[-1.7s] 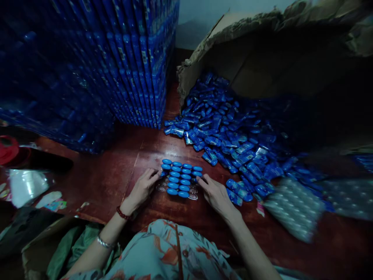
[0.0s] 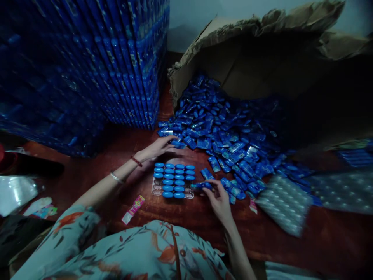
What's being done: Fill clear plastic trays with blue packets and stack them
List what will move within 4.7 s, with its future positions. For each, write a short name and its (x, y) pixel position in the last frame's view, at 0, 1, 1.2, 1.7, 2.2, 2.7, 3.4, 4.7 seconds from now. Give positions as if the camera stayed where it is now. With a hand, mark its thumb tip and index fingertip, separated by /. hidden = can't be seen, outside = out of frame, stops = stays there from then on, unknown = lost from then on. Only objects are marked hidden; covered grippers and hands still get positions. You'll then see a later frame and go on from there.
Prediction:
blue packet: (177, 144) (154, 180) stops
blue packet: (201, 186) (185, 180) stops
blue packet: hidden hidden (164, 139) (164, 141) (140, 159) (146, 185) (154, 183) hidden
blue packet: hidden (207, 176) (207, 176) (210, 179) (212, 182) (204, 190) (197, 193) (192, 181)
left hand: (174, 146)/(179, 139) (155, 186)/(161, 186) (154, 185)/(162, 184) (166, 141)/(166, 133) (136, 161)/(139, 157) (141, 187)/(145, 180) (151, 189)/(160, 187) (181, 143)/(183, 134)
right hand: (205, 187)/(205, 181) (191, 186)/(184, 179) (190, 188)/(185, 178) (192, 152)/(198, 140) (216, 177)/(216, 173) (206, 193)/(204, 185) (204, 198)/(201, 192) (186, 144)/(188, 135)

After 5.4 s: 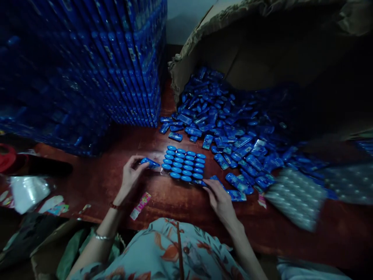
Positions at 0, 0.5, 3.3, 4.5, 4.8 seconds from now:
blue packet: (149, 163) (162, 173) hidden hidden hidden
left hand: (148, 163)/(145, 160) (158, 178)/(166, 173) unknown
right hand: (207, 188)/(202, 182) (211, 191)/(193, 182) unknown

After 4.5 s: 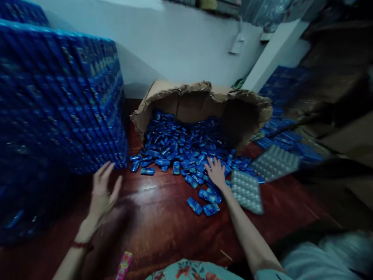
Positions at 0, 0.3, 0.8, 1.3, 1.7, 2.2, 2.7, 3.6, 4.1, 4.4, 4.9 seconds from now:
clear plastic tray: hidden hidden (250, 188) (246, 188) (246, 190) (215, 174) (160, 206) (165, 192) (173, 191) (157, 216) (158, 212)
clear plastic tray: hidden hidden hidden hidden hidden (214, 174) (160, 207) (164, 193) (142, 197) (119, 192) (122, 192)
left hand: (119, 179)/(110, 163) (160, 157)/(155, 149) (179, 166)/(176, 155) (185, 173)/(187, 164) (184, 177)/(186, 170) (153, 176)/(154, 169) (150, 221)/(154, 211) (167, 217)/(162, 203) (127, 208)/(123, 201) (108, 205)/(92, 202) (156, 195)/(159, 187)
right hand: (207, 164)/(209, 157) (208, 178)/(209, 168) (235, 201)/(232, 201) (227, 196)/(225, 200) (230, 197)/(225, 196) (228, 199)/(220, 196) (174, 230)/(165, 229) (166, 211)/(165, 213) (183, 214)/(177, 217) (169, 243)/(164, 244) (182, 185)/(183, 184)

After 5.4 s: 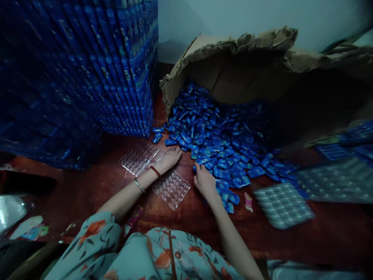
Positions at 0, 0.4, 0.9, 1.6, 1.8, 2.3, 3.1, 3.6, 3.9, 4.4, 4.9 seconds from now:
blue packet: (175, 152) (167, 160) (164, 171) (168, 171) stops
blue packet: (197, 169) (182, 191) (181, 174) (176, 173) (178, 173) stops
blue packet: hidden hidden hidden hidden (171, 141) (171, 141) (168, 147) (164, 182) (169, 179) (172, 179) (169, 177)
blue packet: hidden hidden hidden hidden hidden hidden hidden (195, 163) (198, 183) (181, 181) (178, 178)
left hand: (177, 155)/(181, 154) (166, 156)/(166, 151) (162, 171)/(163, 166) (166, 172)/(169, 166) (164, 176)/(172, 173) (169, 176)/(176, 174) (167, 148)/(169, 146) (158, 184)/(162, 177) (163, 182)/(170, 179) (170, 185)/(175, 184) (159, 149)/(161, 142)
right hand: (198, 175)/(195, 163) (182, 190)/(182, 182) (186, 176)/(183, 171) (188, 179)/(178, 172) (188, 178)/(178, 173) (182, 177)/(177, 172) (196, 167)/(193, 164) (196, 167)/(195, 162) (204, 188)/(205, 183) (182, 187)/(176, 181) (203, 174)/(192, 163)

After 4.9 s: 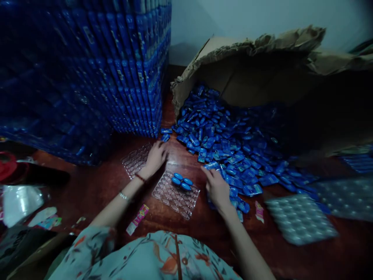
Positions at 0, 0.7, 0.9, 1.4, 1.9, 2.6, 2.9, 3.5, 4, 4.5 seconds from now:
clear plastic tray: (176, 194) (176, 194) (176, 194) (179, 189) (179, 187) (178, 188) (178, 188) (180, 188) (178, 181) (178, 179)
blue packet: (165, 138) (158, 156) (157, 175) (174, 186) (177, 182) (181, 171) stops
blue packet: (211, 167) (194, 192) (189, 192) (186, 186) (190, 182) stops
blue packet: hidden hidden hidden hidden hidden (214, 197) (190, 205) (176, 189) (179, 182) (181, 176)
blue packet: hidden hidden hidden hidden hidden (226, 181) (201, 191) (186, 190) (187, 184) (188, 179)
left hand: (167, 150)/(169, 144) (161, 159)/(160, 156) (156, 174)/(156, 171) (172, 190)/(175, 187) (174, 188)/(178, 183) (208, 209)/(217, 198) (180, 211)/(190, 203) (170, 193)/(174, 191) (175, 187)/(179, 185) (223, 214)/(225, 213)
right hand: (211, 179)/(200, 167) (196, 197)/(196, 190) (192, 198)/(186, 190) (190, 190)/(181, 184) (201, 190)/(194, 180) (226, 185)/(227, 179) (201, 195)/(202, 191) (189, 196)/(181, 192) (187, 190)/(178, 181) (242, 196)/(238, 191)

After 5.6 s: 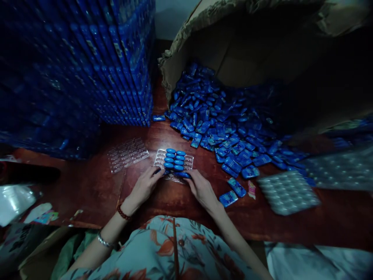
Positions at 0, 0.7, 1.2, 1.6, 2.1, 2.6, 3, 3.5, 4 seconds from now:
blue packet: (159, 171) (167, 168) (166, 166) (165, 163) (166, 164) (166, 164) (166, 164) (166, 164) hidden
blue packet: (182, 174) (178, 169) (177, 167) stops
blue packet: (228, 198) (228, 198) (228, 198) (228, 198) (230, 198) (180, 192) (160, 169) (165, 173) hidden
blue packet: (237, 187) (237, 187) (237, 187) (237, 187) (237, 187) (201, 183) (172, 173) (175, 174) (176, 174)
left hand: (159, 176)/(167, 171) (162, 176)/(171, 167) (162, 175)/(169, 164) (163, 171)/(168, 160) (235, 209)/(227, 190) (173, 194)/(186, 192) (156, 171)/(162, 167) (166, 178)/(174, 174) (174, 160)/(175, 146)
right hand: (188, 179)/(184, 173) (175, 175)/(173, 172) (173, 170)/(172, 169) (174, 171)/(170, 163) (246, 189)/(250, 187) (205, 185)/(203, 181) (182, 178)/(173, 171) (176, 178)/(171, 176) (235, 157)/(246, 150)

